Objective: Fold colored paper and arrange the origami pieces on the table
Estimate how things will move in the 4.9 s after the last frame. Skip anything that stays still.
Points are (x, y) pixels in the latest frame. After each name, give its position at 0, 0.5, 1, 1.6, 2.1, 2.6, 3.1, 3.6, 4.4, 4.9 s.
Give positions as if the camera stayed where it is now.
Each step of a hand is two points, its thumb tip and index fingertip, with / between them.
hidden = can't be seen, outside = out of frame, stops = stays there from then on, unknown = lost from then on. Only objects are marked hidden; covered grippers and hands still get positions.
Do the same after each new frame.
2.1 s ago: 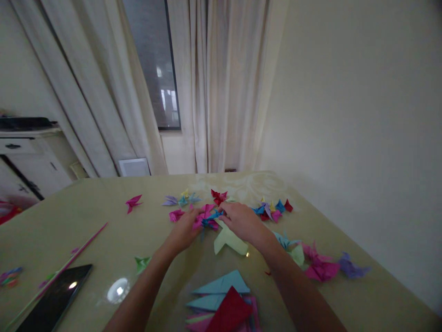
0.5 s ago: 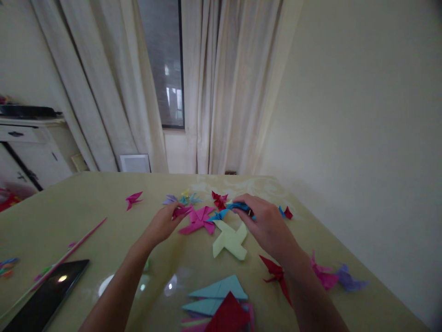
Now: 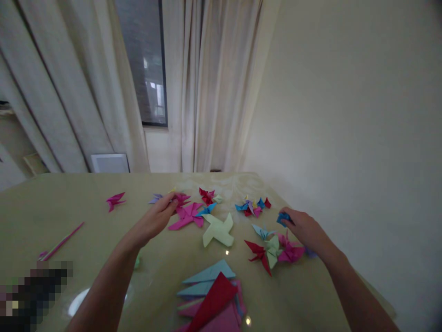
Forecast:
light green paper pinwheel: (218, 230) (218, 230) (218, 230) (218, 230) (218, 230) (218, 230) (218, 230) (221, 238) (193, 231) (187, 233)
pink paper pinwheel: (187, 217) (187, 217) (187, 217) (187, 217) (187, 217) (187, 217) (187, 217) (187, 217) (187, 217) (162, 214)
blue paper crane: (285, 219) (278, 221) (270, 223) (270, 223) (270, 223) hidden hidden hidden hidden hidden
magenta paper crane: (181, 199) (184, 202) (199, 207) (261, 198) (278, 229) stops
bright blue paper crane: (207, 210) (207, 210) (207, 210) (207, 210) (209, 211) (224, 214) (241, 205) (265, 228) stops
left hand: (181, 199)/(187, 200) (184, 211)/(193, 204) (204, 210)/(207, 205) (211, 241)/(217, 234) (204, 207)/(208, 205) (218, 209)/(217, 203) (207, 202)/(207, 197) (218, 250)/(223, 233) (189, 233)/(192, 218) (180, 214)/(180, 206)
right hand: (282, 219)/(278, 218) (235, 206)/(234, 201) (197, 222)/(197, 204) (262, 189)/(260, 190) (251, 192)/(253, 184) (225, 203)/(218, 199) (243, 199)/(238, 199) (253, 191)/(252, 189) (208, 203)/(206, 196) (198, 206)/(197, 199)

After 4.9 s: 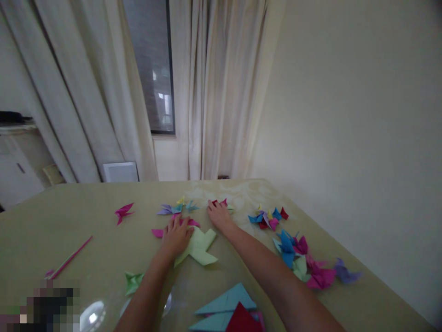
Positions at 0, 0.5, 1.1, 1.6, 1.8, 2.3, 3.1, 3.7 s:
pink paper pinwheel: (173, 229) (176, 230) (171, 231) (172, 240) (172, 240) (172, 240) (172, 240) (183, 232)
small red origami bunch: (219, 203) (232, 206) (248, 209) stops
light blue paper crane: (179, 208) (179, 208) (179, 208) (209, 214) (224, 217) (330, 260) (325, 254) (325, 254)
small light blue origami: (191, 207) (191, 207) (191, 207) (191, 207) (191, 207) (195, 216) (198, 247) (198, 247)
left hand: (190, 226)/(189, 217) (181, 221)/(178, 216) (183, 223)/(183, 220) (187, 222)/(189, 222) (190, 223)/(192, 224) (194, 217)/(198, 211) (197, 221)/(198, 224) (173, 241)/(179, 240)
right hand: (208, 217)/(207, 209) (215, 212)/(211, 207) (223, 209)/(225, 202) unknown

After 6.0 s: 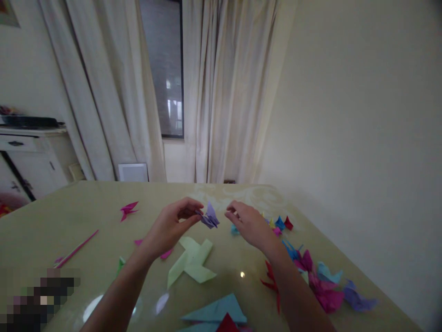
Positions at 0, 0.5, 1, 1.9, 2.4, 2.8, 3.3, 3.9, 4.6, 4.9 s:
light green paper pinwheel: (191, 261) (191, 261) (191, 261) (191, 261) (191, 261) (191, 261) (186, 273) (171, 232) (191, 244) (188, 242)
pink paper pinwheel: (160, 249) (160, 249) (160, 249) (160, 249) (160, 249) (160, 249) (160, 249) (160, 249) (179, 249) (179, 250)
lavender paper crane: (209, 218) (215, 213) (270, 220) hidden hidden hidden hidden hidden hidden (284, 305)
small yellow origami: (183, 203) (183, 203) (183, 203) (210, 214) (212, 235) (241, 202) (237, 206) stops
left hand: (203, 216)/(203, 210) (213, 218)/(210, 217) (170, 217)/(172, 213) (204, 216)/(204, 218) (206, 228)/(206, 234) (214, 261)/(216, 242) (205, 253)/(208, 250) (159, 219)/(157, 218) (155, 237)/(153, 227) (131, 258)/(128, 249)
right hand: (226, 215)/(226, 215) (212, 224)/(212, 220) (269, 215)/(273, 215) (229, 219)/(226, 207) (217, 229)/(214, 234) (244, 208)/(242, 204) (227, 235)/(223, 218) (219, 246)/(216, 226) (206, 247)/(202, 237) (192, 276)/(185, 256)

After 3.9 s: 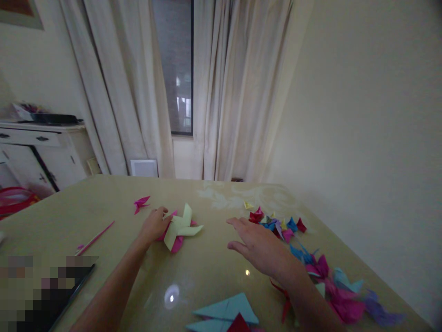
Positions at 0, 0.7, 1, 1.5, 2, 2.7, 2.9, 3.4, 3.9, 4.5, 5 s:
light green paper pinwheel: (181, 227) (202, 241) (199, 239) (205, 244) (205, 244) (205, 244) (205, 244) (205, 244) (205, 244) (206, 233) (195, 234)
pink paper pinwheel: (175, 238) (193, 245) (191, 245) (199, 253) (199, 253) (199, 253) (199, 253) (199, 253) (199, 253) (188, 233) (185, 241)
small green origami: (138, 256) (138, 256) (138, 255) (215, 232) (263, 212) hidden hidden hidden hidden (262, 225) (262, 225)
magenta paper crane: (142, 203) (142, 203) (142, 203) (142, 203) (142, 203) (145, 207) (144, 211) (203, 205) (224, 220) (320, 205) (340, 300)
left hand: (170, 214)/(168, 212) (166, 231)/(164, 221) (144, 250)/(142, 241) (213, 232)/(209, 231) (160, 210)/(149, 202) (153, 212)/(150, 209) (148, 213)/(146, 210) (203, 207)/(203, 205) (217, 215)/(221, 214) (203, 248)/(210, 230) (233, 290)/(233, 247)
right hand: (231, 244)/(227, 224) (216, 244)/(212, 234) (202, 271)/(195, 252) (203, 239)/(206, 237) (264, 201)/(265, 198) (255, 203)/(254, 198) (244, 211)/(244, 206) (221, 223)/(221, 209) (227, 219)/(227, 220) (319, 210)/(319, 208) (336, 272)/(334, 264)

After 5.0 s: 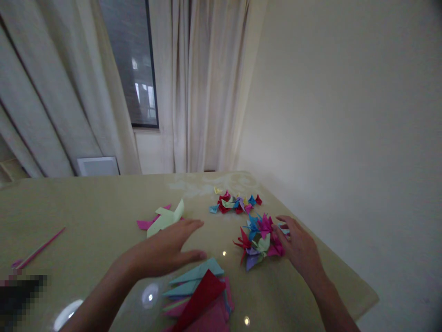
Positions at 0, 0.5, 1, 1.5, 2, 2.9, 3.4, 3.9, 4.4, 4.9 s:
light green paper pinwheel: (166, 219) (166, 219) (166, 219) (166, 219) (166, 219) (166, 219) (166, 219) (166, 219) (174, 219) (182, 240)
pink paper pinwheel: (153, 221) (153, 221) (153, 221) (153, 221) (153, 221) (153, 221) (153, 221) (153, 221) (156, 219) (158, 239)
magenta paper crane: (275, 240) (275, 240) (275, 240) (275, 240) (275, 240) (275, 240) (275, 240) (275, 240) (257, 214) hidden
stack of folded paper planes: (200, 297) (208, 289) (189, 268) (187, 263) (184, 255) (186, 262) (187, 259) (193, 269) (188, 265) (199, 269)
left hand: (201, 252)/(202, 223) (198, 303)/(204, 264) (179, 285)/(185, 250) (167, 281)/(178, 245) (170, 274)/(175, 241) (176, 251)/(173, 248) (183, 267)/(186, 249) (178, 287)/(189, 251) (179, 237)/(177, 213) (176, 297)/(186, 266)
right hand: (274, 224)/(275, 220) (212, 322)/(208, 268) (198, 272)/(187, 250) (194, 258)/(189, 260) (205, 235)/(206, 233) (205, 235)/(205, 233) (194, 253)/(190, 242) (242, 223)/(241, 208) (257, 219)/(263, 205) unknown

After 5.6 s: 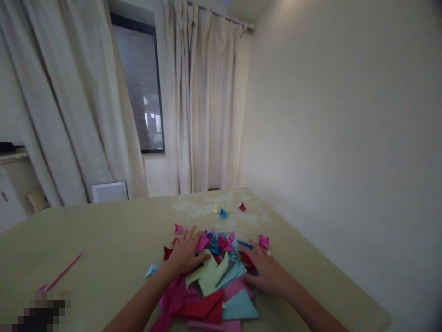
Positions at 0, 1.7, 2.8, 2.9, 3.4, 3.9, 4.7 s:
light green paper pinwheel: (209, 272) hidden (194, 223) (190, 221) (182, 206) stops
stack of folded paper planes: (218, 304) (224, 275) (243, 274) (237, 275) (235, 263) (236, 265) (244, 262)
left hand: (209, 253)/(203, 232) (167, 281)/(165, 256) (160, 240)/(163, 237) (161, 258)/(165, 251) (193, 285)/(208, 257) unknown
right hand: (241, 277)/(238, 245) (194, 238)/(191, 223) (211, 259)/(212, 231) (197, 272)/(195, 235) (198, 231)/(197, 218) (215, 262)/(213, 234) (200, 302)/(191, 265)

